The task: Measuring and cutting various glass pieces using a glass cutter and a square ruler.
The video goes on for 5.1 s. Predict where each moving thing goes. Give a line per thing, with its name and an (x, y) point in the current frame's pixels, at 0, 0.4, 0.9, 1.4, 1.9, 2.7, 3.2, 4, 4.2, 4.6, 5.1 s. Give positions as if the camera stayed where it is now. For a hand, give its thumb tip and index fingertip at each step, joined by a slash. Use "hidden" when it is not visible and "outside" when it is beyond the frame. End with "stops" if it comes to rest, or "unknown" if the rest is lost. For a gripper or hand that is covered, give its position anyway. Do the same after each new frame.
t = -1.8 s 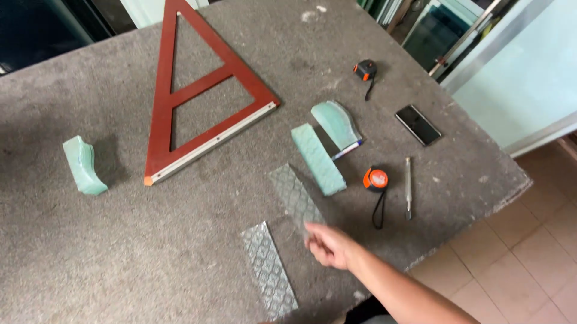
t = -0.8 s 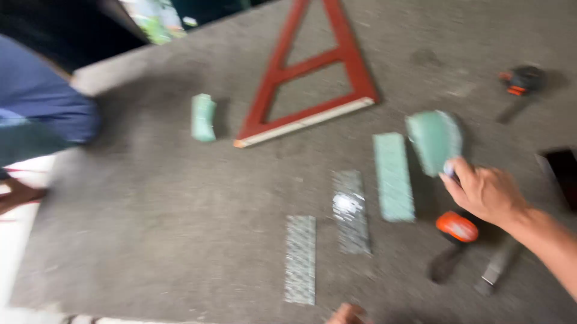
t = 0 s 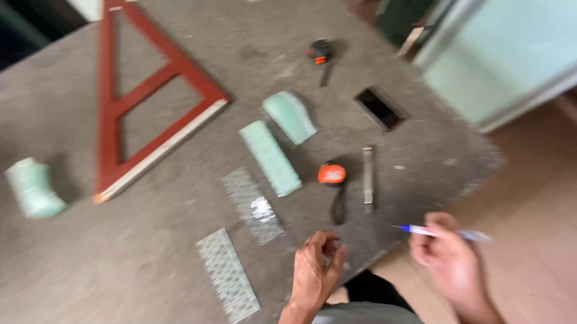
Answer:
patterned glass strip: (228, 275) (234, 272) (213, 268) (207, 258) stops
blue and white marker pen: (442, 233) (396, 274) (325, 280) (216, 233) (199, 218) (200, 215) (198, 217) (204, 224) (201, 230) (206, 228) (214, 239)
left hand: (338, 247)/(330, 239) (241, 268)/(213, 281) (208, 266)/(207, 266) (160, 242)/(113, 226) (180, 241)/(128, 211) (184, 241)/(136, 210) (186, 242)/(137, 211) (188, 241)/(138, 211) stops
right hand: (436, 228)/(427, 225) (385, 267)/(378, 262) (316, 279)/(312, 274) (223, 236)/(221, 230) (203, 217)/(202, 210) (204, 215)/(204, 211) (203, 218)/(203, 216) (209, 228)/(213, 226) (206, 227)/(204, 223) (210, 227)/(209, 222) (219, 237)/(220, 235)

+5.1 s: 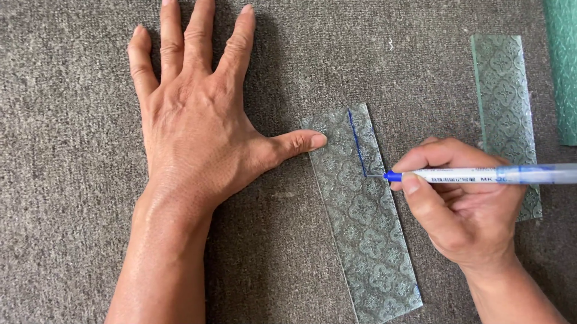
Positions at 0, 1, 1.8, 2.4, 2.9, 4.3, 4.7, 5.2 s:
blue and white marker pen: (476, 176) (466, 207) (463, 216) (464, 210) (467, 235) (459, 248) (462, 255) (464, 262)
left hand: (325, 152)/(243, 12) (319, 151)/(242, 9) (318, 144)/(237, 8) (319, 141)/(236, 11) (319, 143)/(239, 12) (315, 145)/(248, 11) (319, 143)/(247, 20) (321, 143)/(251, 24)
right hand: (406, 175)/(403, 170) (404, 200)/(402, 197) (392, 211)/(390, 205) (394, 198)/(390, 190) (397, 225)/(396, 218) (398, 247)/(391, 235) (402, 262)/(395, 255) (410, 274)/(404, 271)

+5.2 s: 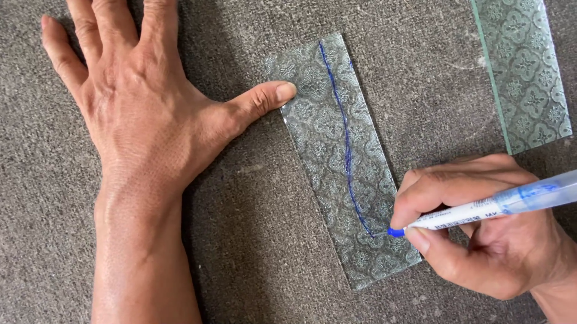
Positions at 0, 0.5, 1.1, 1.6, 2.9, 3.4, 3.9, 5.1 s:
blue and white marker pen: (480, 210) (473, 228) (504, 219) (501, 137) hidden hidden hidden hidden
left hand: (287, 100)/outside (279, 104)/outside (274, 90)/outside (268, 77)/outside unknown
right hand: (416, 232)/(407, 230) (413, 262)/(408, 251) (417, 264)/(419, 250) (409, 162)/(402, 147) unknown

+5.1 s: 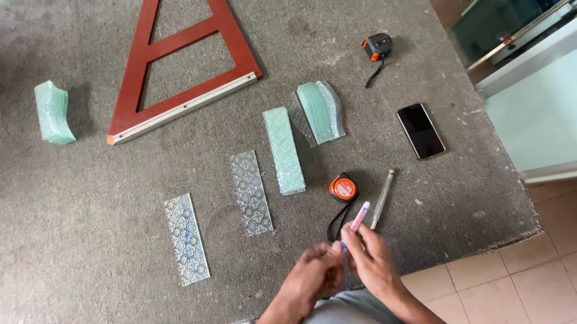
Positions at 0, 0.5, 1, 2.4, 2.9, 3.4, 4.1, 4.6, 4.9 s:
blue and white marker pen: (355, 225) (357, 169) stops
pen-style glass cutter: (382, 198) (382, 198) (473, 229) hidden hidden (422, 237) (189, 314) (141, 294) (130, 238)
left hand: (335, 242)/(337, 260) (287, 269)/(285, 267) (334, 273)/(325, 264) (460, 198)/(457, 159) (489, 250)/(483, 217) outside/(216, 316) (152, 267)/(127, 242) (181, 260)/(173, 218) (183, 262)/(176, 218)
right hand: (349, 233)/(346, 238) (375, 196)/(391, 192) (448, 227)/(451, 227) (440, 209)/(434, 204) (453, 201)/(443, 197) (437, 235)/(423, 229) (244, 275)/(243, 271) (215, 272)/(218, 267) (188, 218)/(193, 218)

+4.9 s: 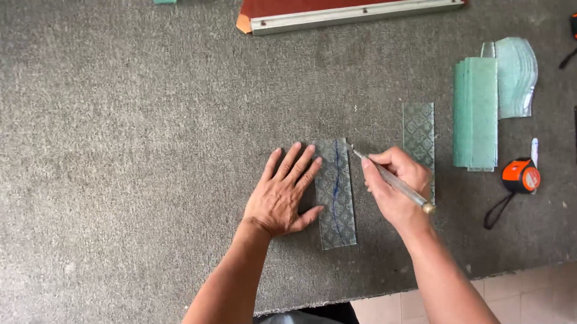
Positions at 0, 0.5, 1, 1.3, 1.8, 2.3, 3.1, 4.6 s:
pen-style glass cutter: (392, 179) (379, 165) (377, 163) (375, 164) (375, 166) (376, 166) (374, 165) (371, 203)
right hand: (364, 160)/(368, 162) (355, 145)/(361, 155) (353, 144)/(360, 154) (352, 145)/(360, 153) (352, 145)/(360, 153) (351, 147)/(359, 157) (351, 146)/(359, 155) (352, 181)/(361, 192)

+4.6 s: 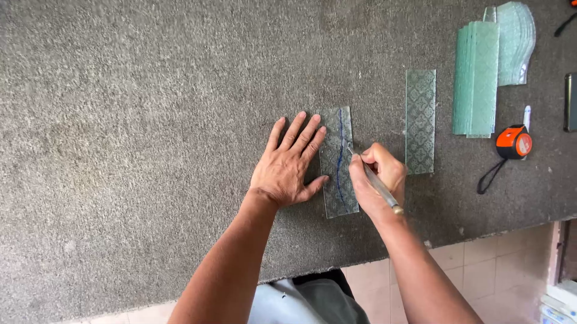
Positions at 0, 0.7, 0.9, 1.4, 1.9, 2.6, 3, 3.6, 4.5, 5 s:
patterned glass strip: (338, 162) (338, 162) (338, 162) (338, 162) (338, 162) (338, 162) (338, 162) (317, 148) (338, 153) (321, 135)
pen-style glass cutter: (374, 178) (372, 200) (369, 202) (368, 213) (375, 228) (385, 241) (384, 223) (353, 173) (359, 180) (374, 198)
left hand: (327, 182)/(322, 128) (326, 183)/(320, 128) (326, 183)/(321, 128) (325, 181)/(321, 127) (325, 180)/(320, 126) (322, 175)/(318, 122) (319, 172)/(310, 119) (305, 194)/(291, 188) (316, 185)/(326, 212) (312, 179)/(330, 201)
right hand: (356, 156)/(365, 168) (352, 173)/(359, 185) (350, 177)/(358, 189) (350, 188)/(358, 198) (352, 201)/(363, 213) (358, 219)/(373, 225) (366, 218)/(374, 220) (345, 190)/(338, 182) (341, 187)/(348, 210) (357, 185)/(361, 207)

